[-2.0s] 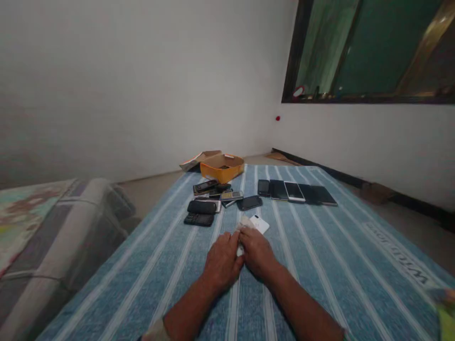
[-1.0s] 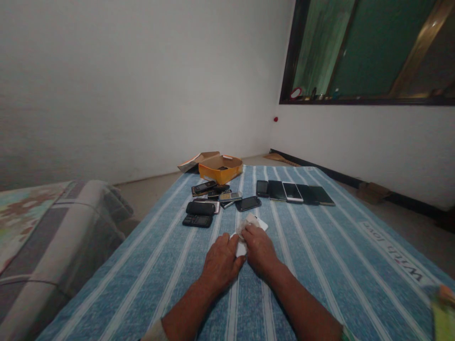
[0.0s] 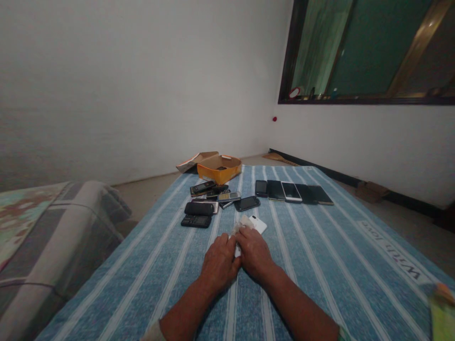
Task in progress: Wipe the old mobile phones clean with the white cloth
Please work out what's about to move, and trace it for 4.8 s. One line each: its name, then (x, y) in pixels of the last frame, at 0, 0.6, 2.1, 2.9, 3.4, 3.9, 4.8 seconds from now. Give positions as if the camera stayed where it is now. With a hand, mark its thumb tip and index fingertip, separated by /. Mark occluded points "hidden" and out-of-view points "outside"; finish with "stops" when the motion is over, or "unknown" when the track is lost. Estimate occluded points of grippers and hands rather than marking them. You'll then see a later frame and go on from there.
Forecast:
white cloth: (243, 224) (252, 219) (249, 218) (242, 222) stops
right hand: (239, 244)/(234, 241) (249, 234)/(243, 229) (250, 231)/(242, 224) (241, 240)/(232, 235) stops

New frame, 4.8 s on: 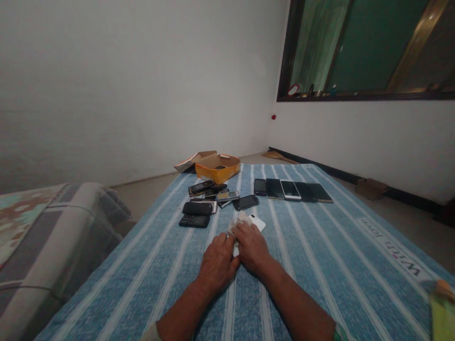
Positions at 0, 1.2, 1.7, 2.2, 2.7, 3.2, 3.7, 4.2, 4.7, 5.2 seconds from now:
white cloth: (240, 221) (238, 220) (247, 215) (248, 217) (248, 219) (250, 216) (247, 223) (245, 223) (243, 219) (244, 217)
right hand: (240, 239)/(230, 232) (236, 235)/(231, 236) (250, 226)/(242, 219) (248, 231)/(242, 224) (248, 229)/(243, 225) (250, 230)/(244, 224) (244, 236)/(242, 227) (242, 237)/(239, 228) (241, 237)/(235, 229) (244, 232)/(235, 227)

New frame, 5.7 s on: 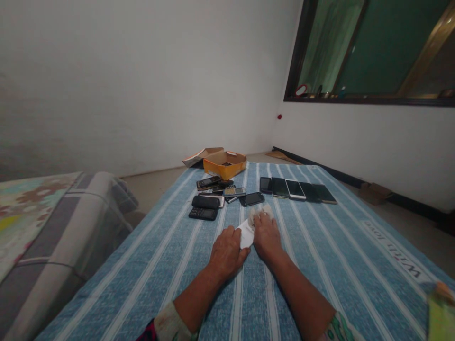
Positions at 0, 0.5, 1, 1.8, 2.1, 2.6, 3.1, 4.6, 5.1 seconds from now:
white cloth: (257, 214) (249, 228) (251, 232) (249, 231) (248, 234) (240, 217) (250, 212) (249, 212) (254, 215)
left hand: (245, 249)/(242, 240) (245, 248)/(242, 238) (248, 249)/(243, 238) (245, 250)/(243, 230) (245, 250)/(243, 228) (244, 248)/(242, 222) (245, 252)/(242, 228) stops
right hand: (257, 225)/(255, 216) (254, 243)/(246, 227) (255, 248)/(246, 233) (254, 248)/(243, 234) (257, 248)/(243, 235) (237, 234)/(231, 231) (251, 223)/(246, 221) (246, 227)/(240, 225) (257, 230)/(250, 220)

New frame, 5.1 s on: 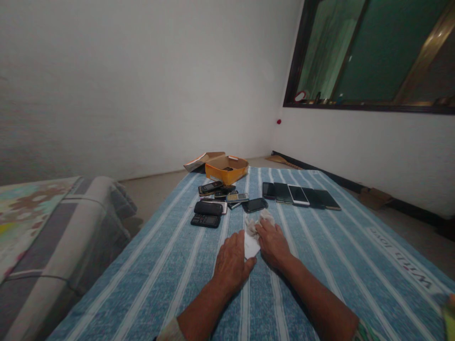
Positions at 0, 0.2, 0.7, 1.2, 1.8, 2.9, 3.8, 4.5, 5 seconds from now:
white smartphone: (254, 241) (254, 240) (254, 238) (254, 237) (255, 236) (245, 233) (248, 226) (246, 228) (251, 226)
white cloth: (258, 222) (259, 223) (258, 229) (269, 226) (257, 236) (253, 221) (245, 239) (259, 236) (267, 238)
left hand: (249, 259)/(245, 234) (250, 258)/(246, 237) (251, 257)/(246, 247) (251, 256)/(247, 249) (250, 255)/(248, 249) (239, 237)/(241, 244) (239, 232)/(240, 242) (240, 236)/(239, 241) (244, 235)/(241, 239)
right hand: (261, 238)/(254, 227) (264, 238)/(255, 227) (264, 248)/(254, 233) (271, 238)/(266, 227) (261, 253)/(252, 240) (255, 241)/(246, 229) (249, 254)/(238, 244) (262, 249)/(255, 249) (274, 245)/(266, 243)

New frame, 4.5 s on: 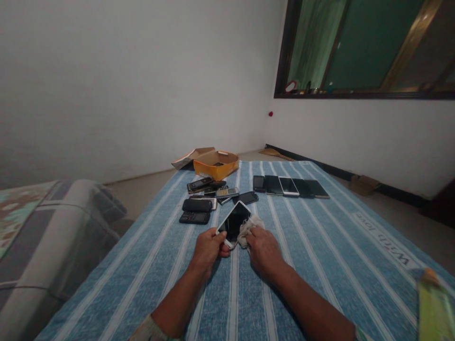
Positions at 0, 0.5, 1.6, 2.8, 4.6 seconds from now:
white smartphone: (234, 224) (237, 221) (281, 208) (316, 182) (319, 186)
white cloth: (248, 230) (256, 231) (260, 235) stops
left hand: (228, 232)/(227, 237) (231, 230)/(229, 235) (233, 232)/(233, 230) (234, 233)/(232, 233) (239, 235)/(238, 235)
right hand: (251, 243)/(244, 243) (262, 237)/(255, 237) (297, 206)/(301, 214) (320, 186)/(320, 189) (306, 201)/(304, 195)

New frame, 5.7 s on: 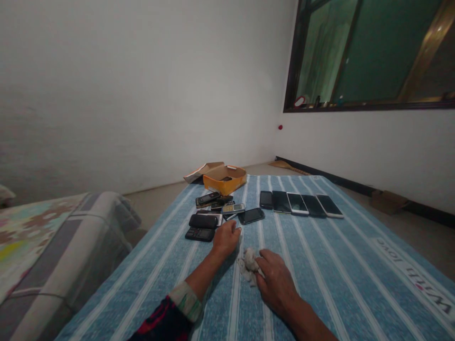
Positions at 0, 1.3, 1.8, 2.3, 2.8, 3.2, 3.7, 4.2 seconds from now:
white cloth: (249, 266) (258, 293) (263, 280) (271, 274) (268, 289) (272, 286) (268, 278) (257, 259)
black rounded touchscreen phone: (251, 216) (261, 253) (262, 249) (258, 250) stops
left hand: (238, 228)/(239, 227) (258, 263)/(257, 251) (260, 257)/(261, 246) (274, 282)/(269, 249) (265, 263)/(270, 256) (278, 279)/(279, 264) (264, 263)/(266, 256) (249, 244)/(249, 247)
right hand: (261, 273)/(253, 268) (269, 290)/(251, 287) (271, 275)/(261, 262) (270, 267)/(265, 262) (272, 281)/(270, 257) (276, 271)/(274, 260) (429, 306)/(454, 304) outside

